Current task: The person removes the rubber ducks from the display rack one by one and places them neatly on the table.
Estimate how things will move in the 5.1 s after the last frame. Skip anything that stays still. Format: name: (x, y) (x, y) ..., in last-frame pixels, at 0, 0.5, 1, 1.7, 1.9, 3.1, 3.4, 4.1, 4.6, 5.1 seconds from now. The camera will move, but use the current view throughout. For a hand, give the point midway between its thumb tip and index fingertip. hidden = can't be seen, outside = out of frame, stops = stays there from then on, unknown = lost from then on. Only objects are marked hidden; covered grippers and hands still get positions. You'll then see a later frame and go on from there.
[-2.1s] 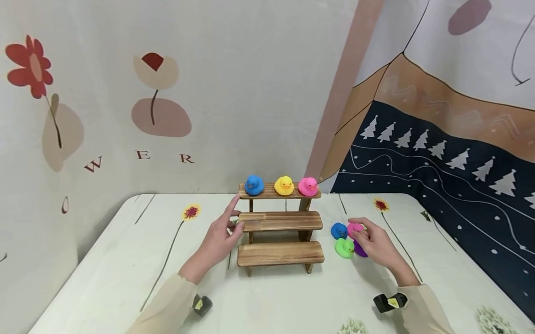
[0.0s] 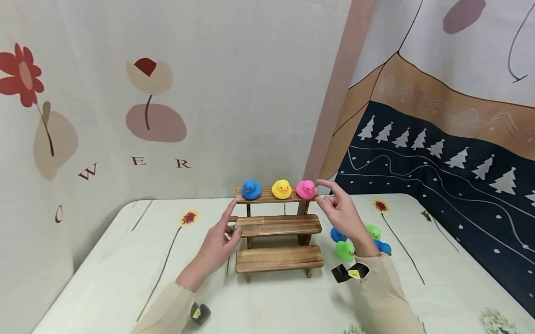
pink rubber duck: (306, 190) (306, 190) (303, 190) (304, 191) (305, 192) (314, 195) (319, 198) (327, 205) (330, 208) (332, 212)
right hand: (308, 189) (303, 186) (299, 187) (301, 189) (301, 190) (311, 194) (316, 197) (324, 204) (326, 208) (327, 214)

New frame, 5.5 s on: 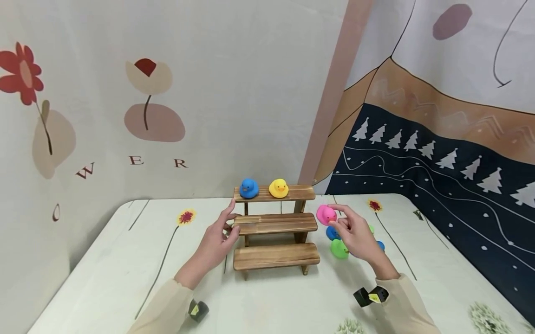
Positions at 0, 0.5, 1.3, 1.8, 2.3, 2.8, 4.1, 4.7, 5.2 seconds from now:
pink rubber duck: (327, 215) (332, 220) (336, 229) (338, 239) (341, 250) (343, 262) (346, 267) stops
right hand: (322, 216) (326, 222) (329, 230) (332, 241) (334, 251) (337, 264) (341, 270) (342, 265) (335, 252)

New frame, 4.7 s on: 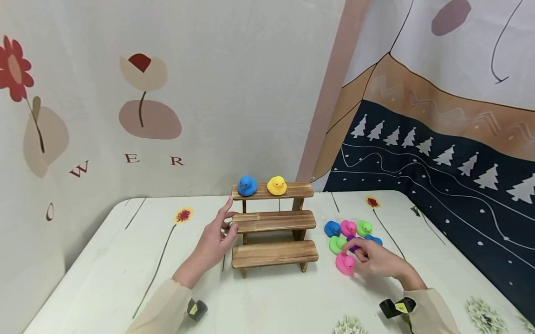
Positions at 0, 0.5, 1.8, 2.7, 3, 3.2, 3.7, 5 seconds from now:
right hand: (340, 262) (334, 249) (311, 224) (297, 203) (293, 197) (290, 195) (281, 190) (273, 184)

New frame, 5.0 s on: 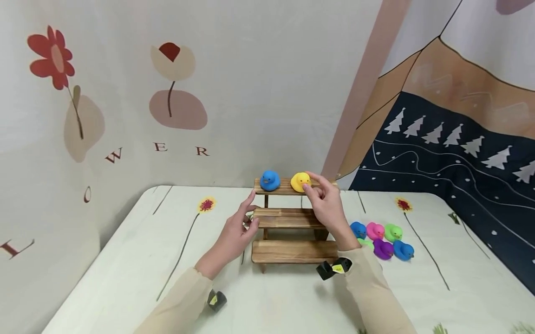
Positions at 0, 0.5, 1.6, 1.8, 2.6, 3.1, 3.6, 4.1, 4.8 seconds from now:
yellow rubber duck: (301, 183) (302, 185) (304, 189) (305, 190) (312, 193) (318, 195) (322, 198) (328, 202) (334, 210)
right hand: (297, 180) (298, 182) (301, 187) (303, 187) (309, 193) (314, 194) (319, 196) (325, 199) (331, 208)

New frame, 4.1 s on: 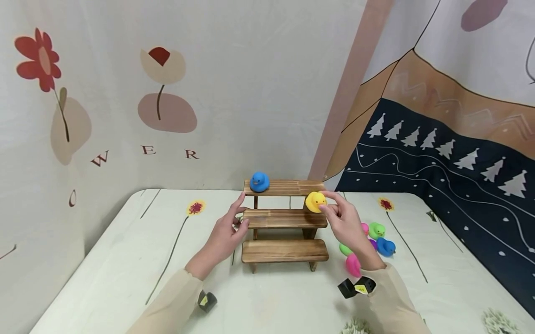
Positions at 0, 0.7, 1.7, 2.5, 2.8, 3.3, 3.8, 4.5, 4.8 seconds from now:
yellow rubber duck: (315, 202) (321, 210) (329, 219) (337, 224) (341, 226) (350, 229) (356, 233) (364, 238) (369, 244)
right hand: (312, 200) (318, 208) (324, 217) (334, 223) (337, 225) (346, 229) (352, 233) (361, 238) (366, 242)

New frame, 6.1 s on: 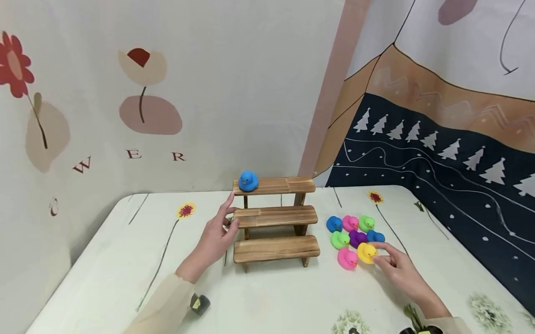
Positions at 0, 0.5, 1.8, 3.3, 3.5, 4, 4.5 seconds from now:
right hand: (363, 250) (362, 253) (361, 253) (359, 242) (357, 240) (348, 235) (337, 229)

